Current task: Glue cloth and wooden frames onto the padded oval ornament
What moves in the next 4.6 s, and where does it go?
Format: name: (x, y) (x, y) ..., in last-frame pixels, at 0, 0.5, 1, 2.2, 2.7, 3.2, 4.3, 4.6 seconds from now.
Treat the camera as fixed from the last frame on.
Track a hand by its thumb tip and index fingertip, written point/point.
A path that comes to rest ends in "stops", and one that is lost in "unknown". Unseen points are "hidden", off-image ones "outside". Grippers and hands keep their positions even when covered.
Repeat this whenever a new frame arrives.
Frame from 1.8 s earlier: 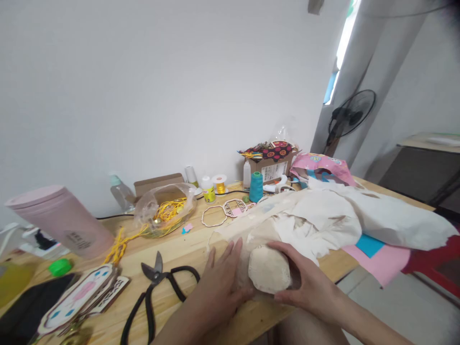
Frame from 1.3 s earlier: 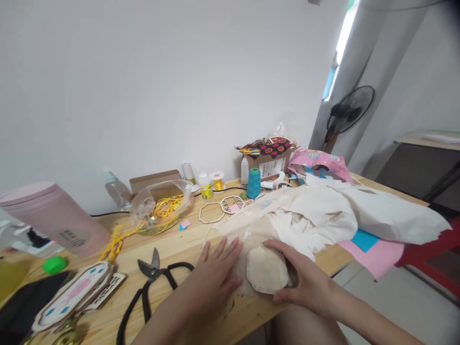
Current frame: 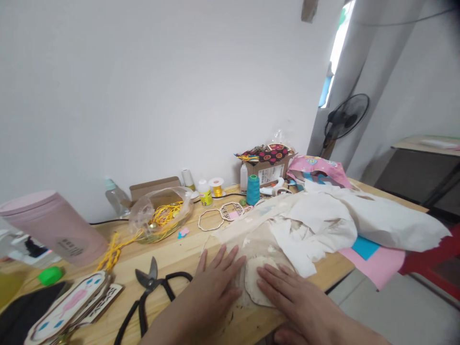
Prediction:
left hand: (235, 286)/(247, 258) (286, 317)/(272, 261) (273, 329)/(265, 268) (243, 301)/(256, 279) (280, 296)/(270, 268) (245, 304)/(257, 281) (279, 300)/(264, 269) (261, 292)/(262, 268)
right hand: (281, 341)/(257, 286) outside/(253, 281) (289, 337)/(264, 274) (281, 308)/(264, 288) (284, 323)/(270, 290) (289, 310)/(275, 297) (272, 316)/(261, 280) (289, 290)/(260, 274)

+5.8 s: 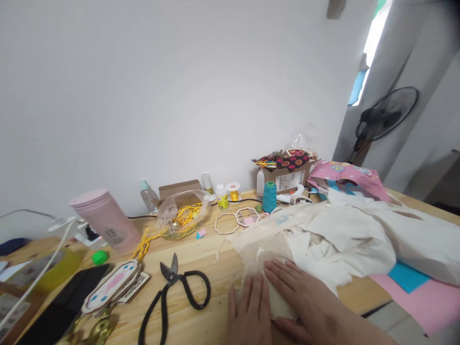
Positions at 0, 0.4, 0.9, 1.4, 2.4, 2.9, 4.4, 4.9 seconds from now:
left hand: (258, 306)/(266, 282) (255, 303)/(266, 278) (270, 300)/(269, 276) (308, 330)/(282, 269) (254, 312)/(270, 288) (248, 315)/(266, 294) (266, 301)/(271, 281) unknown
right hand: (285, 317)/(267, 274) (282, 323)/(265, 276) (297, 338)/(279, 295) (302, 333)/(282, 279) outside/(278, 307) (310, 342)/(270, 313) (289, 309)/(277, 293) (279, 298)/(270, 274)

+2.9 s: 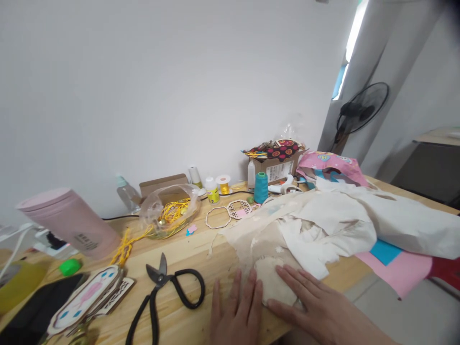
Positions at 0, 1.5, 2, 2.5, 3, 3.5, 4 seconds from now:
left hand: (244, 306)/(261, 283) (261, 289)/(266, 269) unknown
right hand: (304, 321)/(266, 301) (284, 294)/(272, 280) (274, 284)/(264, 263) unknown

